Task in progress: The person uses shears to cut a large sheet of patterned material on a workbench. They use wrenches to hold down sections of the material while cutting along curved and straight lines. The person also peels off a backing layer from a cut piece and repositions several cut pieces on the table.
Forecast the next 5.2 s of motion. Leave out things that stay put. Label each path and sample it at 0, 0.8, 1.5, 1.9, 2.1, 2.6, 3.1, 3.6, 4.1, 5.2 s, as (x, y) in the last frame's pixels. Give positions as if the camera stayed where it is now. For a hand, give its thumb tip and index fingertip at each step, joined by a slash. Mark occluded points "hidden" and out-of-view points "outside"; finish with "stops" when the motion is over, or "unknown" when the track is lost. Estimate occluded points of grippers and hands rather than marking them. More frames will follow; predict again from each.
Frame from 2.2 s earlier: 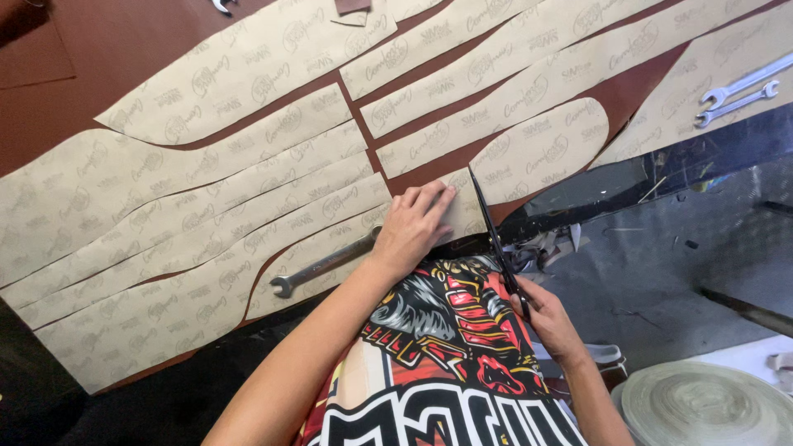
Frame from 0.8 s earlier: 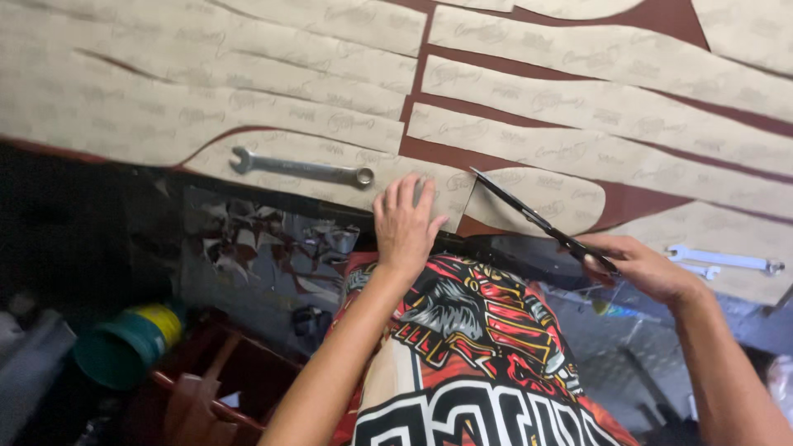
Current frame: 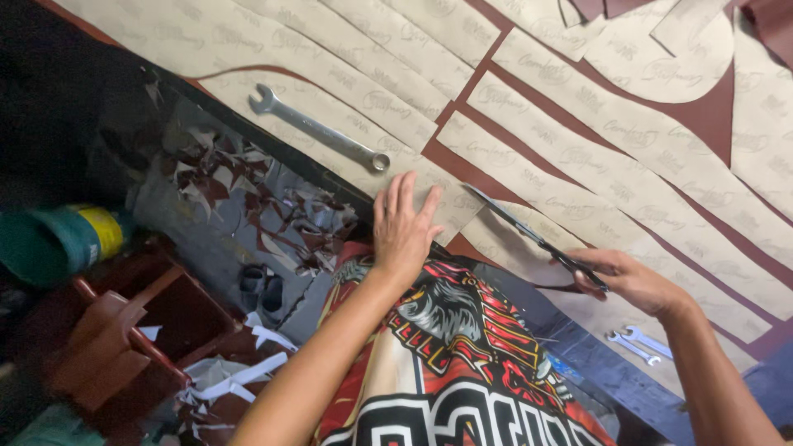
black tailor's shears: (538, 240) (534, 216) (511, 197) (502, 191) (501, 193) (509, 196) (524, 199) (500, 193) (489, 187) (455, 159)
left hand: (441, 228)/(436, 186) (454, 227)/(419, 177) (457, 227)/(423, 174) (458, 228)/(425, 175) (445, 216)/(427, 177) (394, 189)/(344, 157) (396, 192)/(340, 152) (400, 196)/(344, 157) (404, 199)/(346, 161) (406, 197)/(351, 157)
right hand: (582, 280)/(553, 262) (572, 250)/(551, 241) (551, 234)/(530, 225) (542, 229)/(521, 221) (543, 231)/(521, 223) (543, 229)/(527, 224) (566, 234)/(544, 224) (537, 225)/(516, 215) (527, 222)/(507, 215) (487, 187)/(475, 183)

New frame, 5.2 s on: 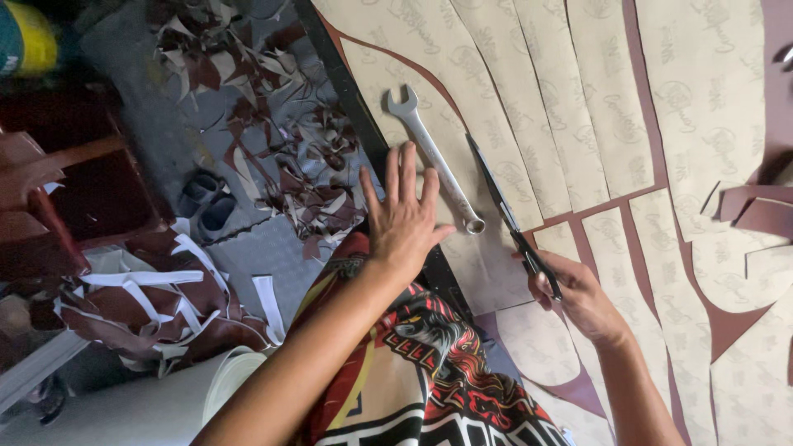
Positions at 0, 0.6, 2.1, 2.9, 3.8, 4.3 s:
black tailor's shears: (515, 230) (512, 210) (524, 207) (528, 191) (523, 177) (520, 163)
left hand: (451, 232)/(428, 166) (453, 229)/(427, 164) (418, 168)/(400, 125) (421, 172)/(404, 127) stops
right hand: (534, 278)/(515, 258) (531, 251)/(510, 240) (560, 251)/(532, 231) (583, 238)/(548, 217) (593, 205)/(559, 198) (606, 196)/(554, 182)

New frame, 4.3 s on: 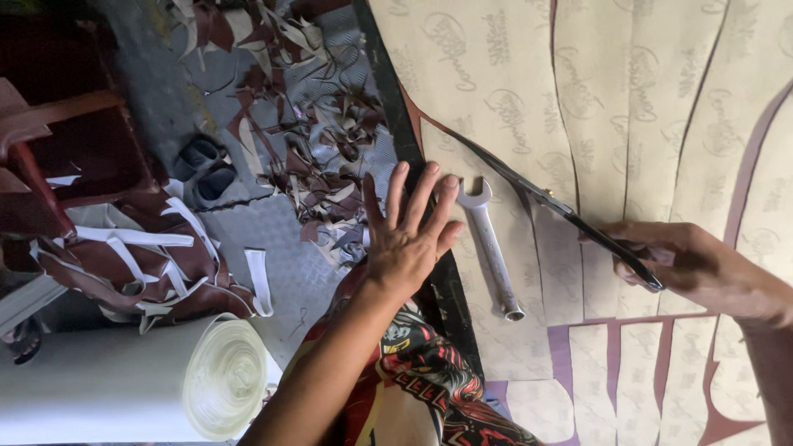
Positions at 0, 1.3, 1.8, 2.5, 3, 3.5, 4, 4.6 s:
black tailor's shears: (567, 214) (571, 265) (436, 260) (437, 233) (430, 251) (421, 222) (417, 211) (409, 210)
left hand: (464, 224)/(454, 180) (439, 208)/(431, 167) (377, 118)/(365, 84) (379, 93)/(375, 79) (386, 104)/(371, 102) (376, 88)/(365, 60) (368, 79)/(357, 42) (367, 86)/(355, 50)
right hand: (657, 271)/(601, 243) (604, 339)/(580, 304) (446, 313)/(437, 289) (438, 277)/(431, 256) (433, 306)/(429, 284) (419, 273)/(417, 249) (416, 262)/(412, 240) (409, 257)/(402, 237)

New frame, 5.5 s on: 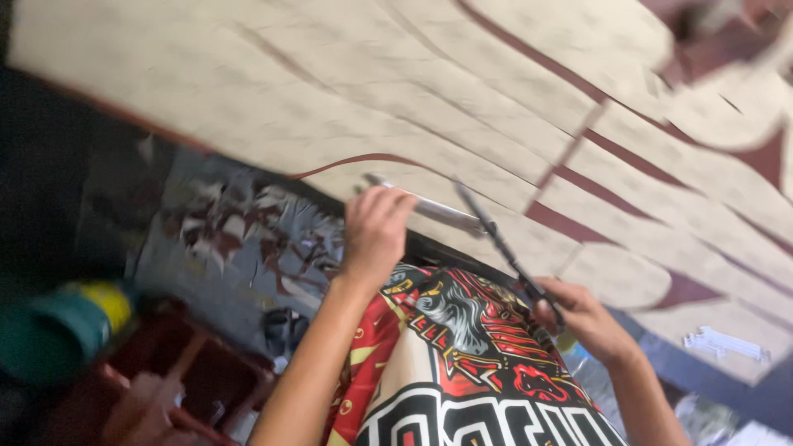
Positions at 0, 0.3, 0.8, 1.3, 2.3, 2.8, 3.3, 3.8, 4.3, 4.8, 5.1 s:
black tailor's shears: (508, 255) (647, 310) (689, 358) (711, 357) (669, 340) (608, 363) (646, 393) (609, 399) (638, 372) (690, 399) (703, 408)
large silver combination wrench: (424, 207) (430, 201) (555, 251) (608, 295) (612, 287) (612, 287) (603, 288) (571, 278) (557, 261) (546, 231) (556, 227)
long beige piece with one curved, pointed end: (440, 213) (440, 213) (440, 213) (440, 213) (449, 206) (468, 233) stops
left hand: (400, 214)/(411, 198) (434, 208)/(444, 199) (540, 251)/(550, 241) (602, 296)/(617, 290) (456, 217)/(453, 182) (498, 246)/(505, 228) (596, 302)/(606, 296) (557, 298)/(559, 292) (592, 309)/(615, 299) (616, 287)/(634, 283) (638, 289)/(662, 286)
right hand: (541, 306)/(523, 290) (651, 358)/(621, 330) (686, 400)/(655, 370) (712, 401)/(678, 374) (671, 385)/(642, 360) (609, 407)/(586, 382) (639, 435)/(617, 407) outside/(600, 425) (648, 427)/(625, 398) (698, 443)/(671, 416) outside/(683, 423)

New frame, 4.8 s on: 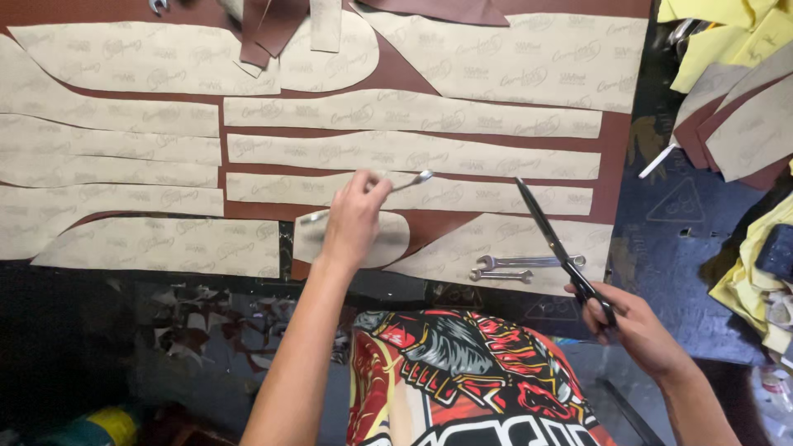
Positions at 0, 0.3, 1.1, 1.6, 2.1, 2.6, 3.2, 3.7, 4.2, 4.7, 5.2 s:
black tailor's shears: (566, 261) (595, 262) (652, 247) (604, 226) (560, 243) (463, 263) (464, 250) (452, 228) (439, 207) (426, 221) (425, 242)
large silver combination wrench: (368, 196) (387, 186) (402, 172) stops
medium silver combination wrench: (530, 261) (530, 261) (542, 266) (373, 225) (371, 211) stops
thin brown leather offcut strip: hidden hidden hidden hidden hidden hidden (321, 260) (320, 261) (306, 265) stops
left hand: (374, 206)/(389, 192) (406, 194)/(422, 178) (541, 270)/(542, 266) (352, 227)/(361, 223) (274, 261)/(272, 253) (330, 269)/(331, 263) (351, 256)/(357, 254) (362, 257)/(368, 261) (351, 260)/(359, 262) (350, 265)/(358, 267) (351, 269)/(358, 271)
right hand: (591, 301)/(569, 290) (618, 304)/(593, 290) (647, 299)/(640, 281) (607, 279)/(599, 259) (584, 294)/(572, 276) (491, 274)/(483, 275) (497, 255)/(491, 257) (490, 225)/(483, 227) (473, 187)/(463, 194) (459, 213)/(450, 211) (461, 238)/(444, 238)

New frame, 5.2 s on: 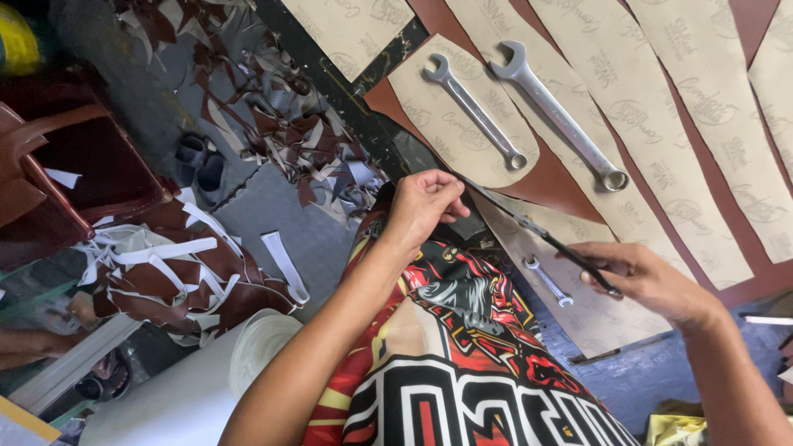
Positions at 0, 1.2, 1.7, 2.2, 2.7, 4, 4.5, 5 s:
black tailor's shears: (545, 237) (507, 237) (504, 227) (496, 217) (485, 203) (648, 225) (520, 237) (493, 190)
thin brown leather offcut strip: (413, 130) (432, 148) (434, 145) (429, 141) (428, 133) hidden hidden hidden
left hand: (460, 182)/(461, 189) (455, 208)/(456, 214) (445, 210)/(445, 216) (443, 219)/(444, 224) (441, 225)/(440, 229) (334, 108)/(349, 91) (581, 184)/(603, 201) (575, 176)/(602, 192)
right hand: (590, 280)/(563, 252) (531, 278)/(515, 261) (526, 265)/(510, 246) (514, 254)/(501, 237) (499, 240)/(487, 226) (615, 264)/(593, 238) (493, 239)/(486, 223) (469, 203)/(460, 175)

